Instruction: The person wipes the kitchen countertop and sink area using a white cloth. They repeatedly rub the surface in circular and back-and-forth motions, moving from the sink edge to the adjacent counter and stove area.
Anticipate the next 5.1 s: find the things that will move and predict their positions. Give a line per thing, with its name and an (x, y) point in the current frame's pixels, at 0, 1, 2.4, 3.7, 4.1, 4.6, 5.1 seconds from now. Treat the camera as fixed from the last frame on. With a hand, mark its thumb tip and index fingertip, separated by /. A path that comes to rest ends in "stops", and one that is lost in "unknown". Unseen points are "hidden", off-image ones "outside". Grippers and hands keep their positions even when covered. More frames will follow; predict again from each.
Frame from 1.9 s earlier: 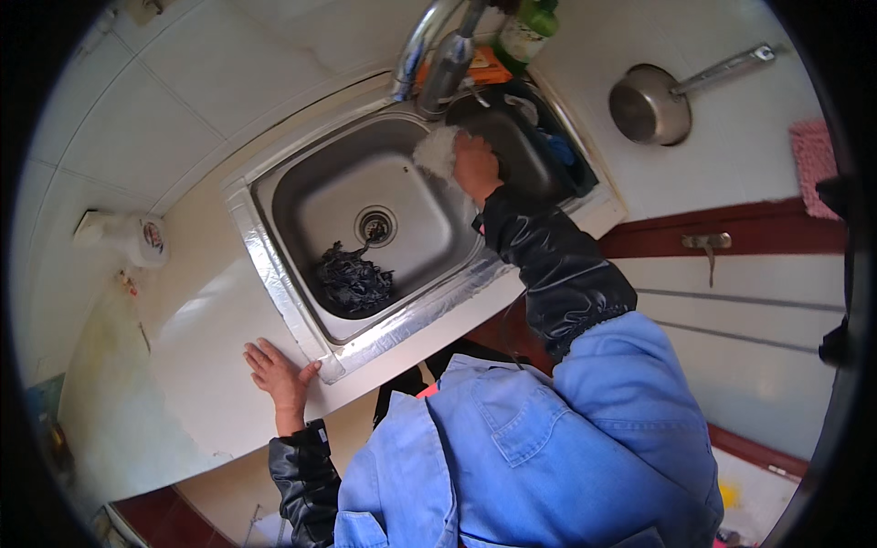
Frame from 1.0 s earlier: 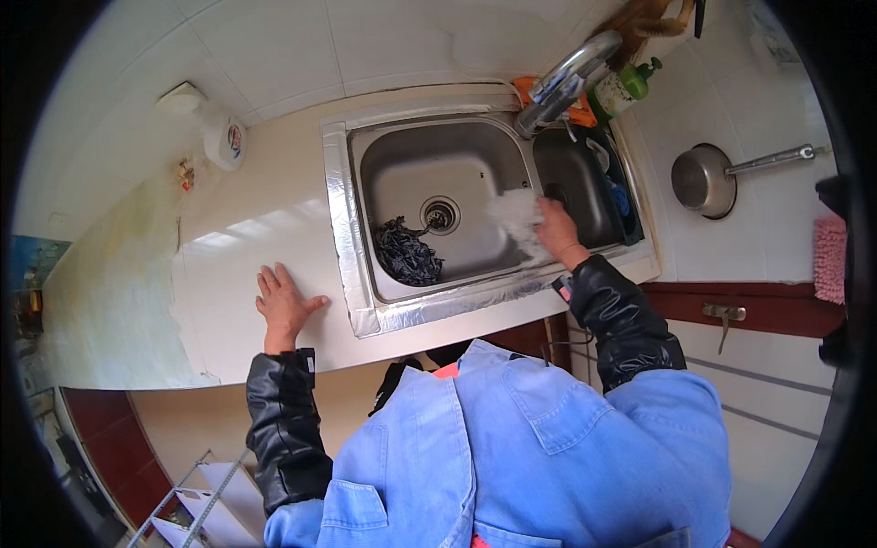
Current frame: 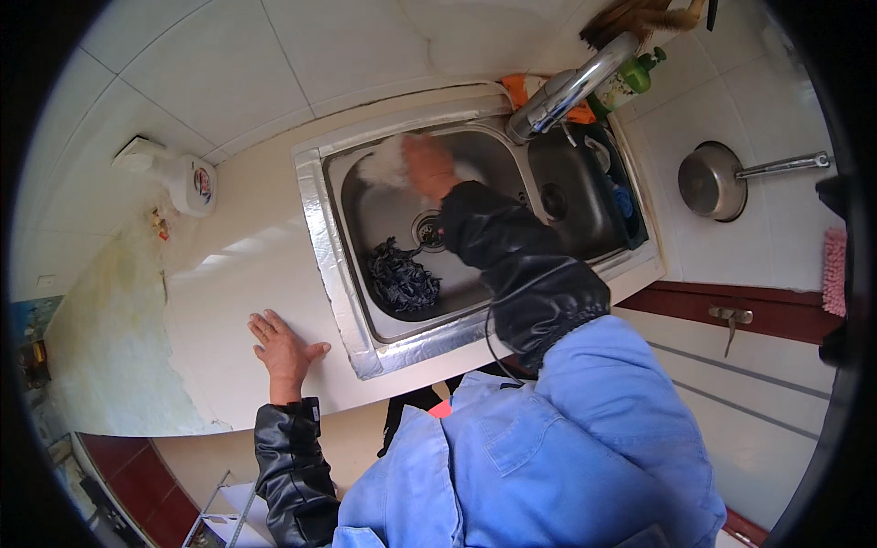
white cloth: (388, 163) (333, 174) (366, 245) (570, 265) (509, 302) (630, 281) (625, 266)
left hand: (324, 351)/(264, 313) (323, 351)/(265, 313) (327, 346)/(266, 309) (311, 339)/(258, 302) (309, 341)/(256, 304) (303, 341)/(254, 303) (302, 340)/(253, 301)
right hand: (411, 162)/(406, 146) (351, 172)/(353, 162) (375, 239)/(358, 225) (589, 271)/(580, 256) (526, 317)/(524, 288) (619, 294)/(640, 280) (621, 286)/(641, 273)

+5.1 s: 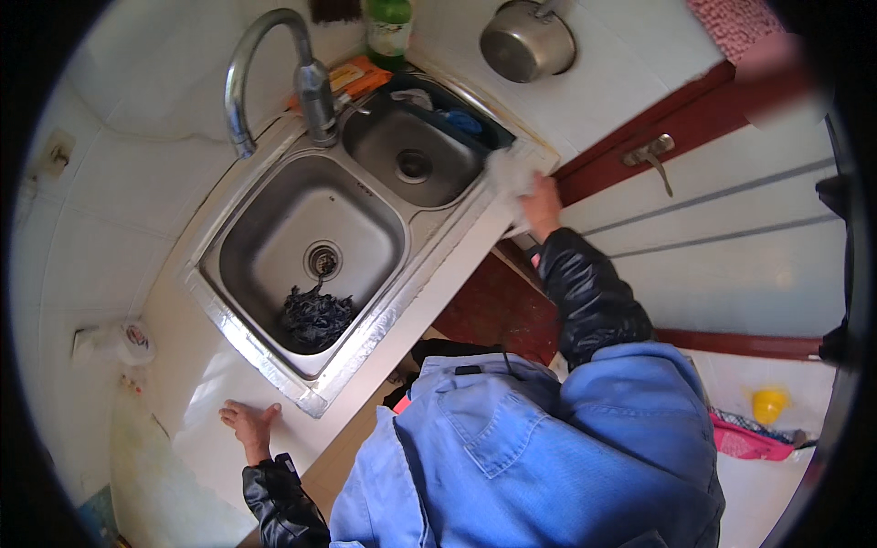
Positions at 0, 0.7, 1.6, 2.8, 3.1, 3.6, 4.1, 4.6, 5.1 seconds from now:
white cloth: (510, 178) (491, 193) (445, 200) (449, 200) (450, 199) (447, 203) stops
dark patterned rag: (317, 316) (317, 316) (317, 316) (317, 316) (317, 316) (327, 313) (330, 317) (306, 244) (337, 237)
left hand: (277, 410)/(226, 401) (280, 410)/(226, 402) (266, 323)/(243, 309) (241, 476)/(232, 474) (240, 475)/(219, 455) (318, 337)/(315, 313) (315, 308)/(314, 307) (292, 219)/(280, 220) (318, 238)/(317, 238)
right hand: (519, 198)/(531, 174) (505, 209)/(511, 183) (464, 218)/(466, 183) (465, 220)/(469, 184) (465, 217)/(468, 182) (463, 221)/(466, 186) stops

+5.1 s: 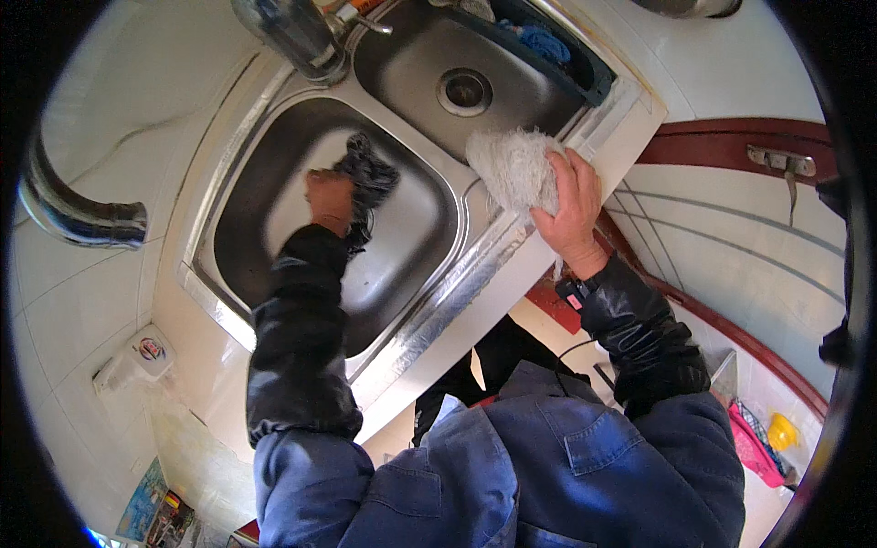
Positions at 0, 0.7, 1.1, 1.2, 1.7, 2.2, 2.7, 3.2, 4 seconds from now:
dark patterned rag: (366, 185) (371, 266) (387, 199) (381, 194) (346, 211) (397, 206) (389, 180) (396, 251) (365, 279)
left hand: (341, 187)/(340, 187) (355, 276)/(351, 271) (370, 160)/(356, 159) (354, 147)/(340, 147) (288, 220)/(284, 217) (382, 246)/(378, 236) (340, 158)/(337, 154) (367, 239)/(365, 241) (292, 352)/(259, 340)
right hand: (537, 200)/(550, 149) (533, 201)/(546, 150) (534, 206)/(546, 152) (534, 207)/(546, 153) (534, 207)/(545, 153) (535, 203)/(545, 151) (534, 204)/(546, 151) (532, 200)/(545, 149) (522, 200)/(531, 154)

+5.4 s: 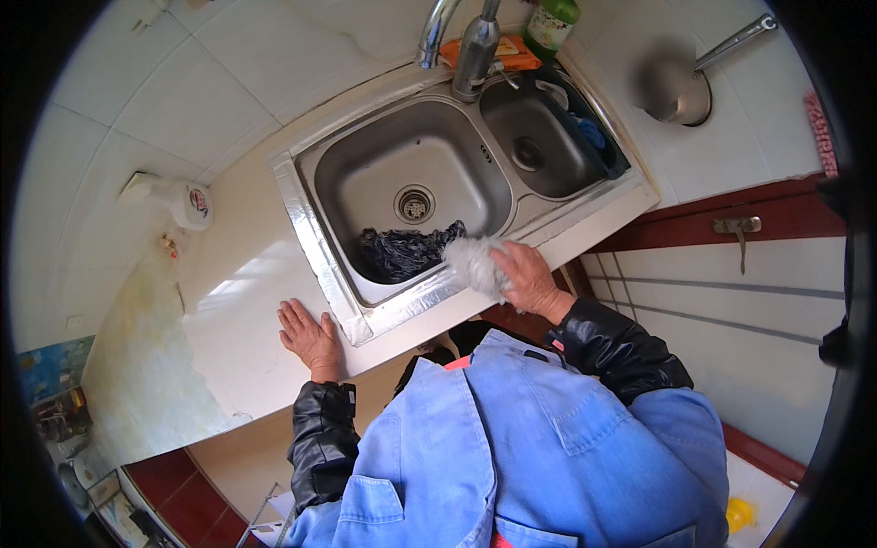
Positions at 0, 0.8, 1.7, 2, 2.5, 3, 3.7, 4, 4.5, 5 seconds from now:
white cloth: (476, 264) (554, 203) (520, 243) (598, 201) (528, 239) (420, 329) (365, 350) (349, 333) (321, 322) (285, 371)
left hand: (325, 315)/(291, 300) (324, 317)/(292, 303) (317, 317)/(288, 303) (317, 318)/(287, 303) (321, 318)/(289, 303) (325, 316)/(293, 300) (319, 326)/(292, 311) (323, 333)/(295, 317) (279, 367)/(254, 363) (270, 379)/(249, 376)
right hand: (510, 276)/(502, 247) (567, 228)/(580, 200) (550, 255)/(554, 229) (597, 224)/(612, 201) (548, 255)/(550, 227) (456, 322)/(426, 315) (394, 343)/(363, 343) (379, 322)/(343, 313) (344, 315)/(316, 300) (305, 354)/(286, 349)

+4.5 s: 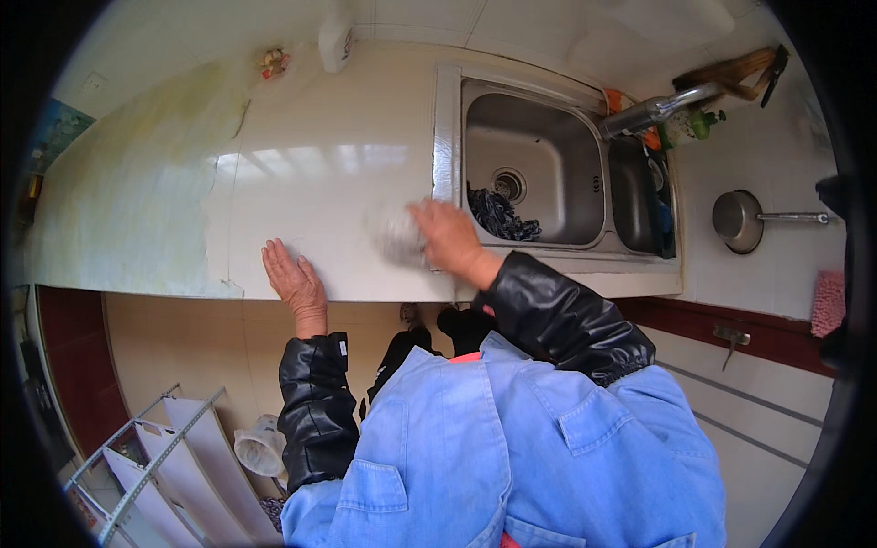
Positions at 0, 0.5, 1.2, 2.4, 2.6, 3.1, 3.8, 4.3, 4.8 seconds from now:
white cloth: (396, 233) (316, 263) (315, 259) (571, 275) (593, 268) (645, 272) (660, 283) (629, 273) (627, 282)
left hand: (302, 257)/(278, 237) (288, 265)/(264, 248) (288, 262)/(262, 248) (290, 249)/(268, 232) (315, 234)/(293, 214) (430, 235)/(423, 206) (419, 236)/(397, 205) (425, 235)/(405, 203) (427, 237)/(412, 206)
right hand: (423, 239)/(409, 208) (351, 257)/(335, 240) (352, 253)/(330, 228) (581, 290)/(583, 269) (597, 287)/(610, 267) (638, 290)/(655, 279) (655, 297)/(671, 287) (626, 291)/(641, 274) (631, 295)/(642, 279)

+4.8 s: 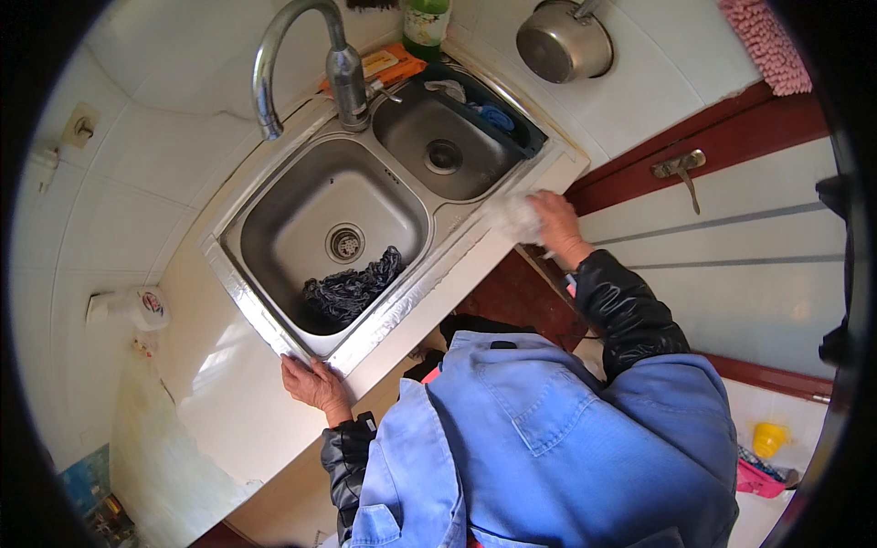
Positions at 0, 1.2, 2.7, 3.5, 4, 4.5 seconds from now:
white cloth: (513, 218) (483, 223) (500, 203) (481, 247) (447, 289) (455, 267)
right hand: (528, 225)/(525, 202) (506, 233)/(502, 206) (525, 218)/(522, 194) (502, 249)/(494, 225) (474, 284)/(457, 267) (483, 266)/(463, 251)

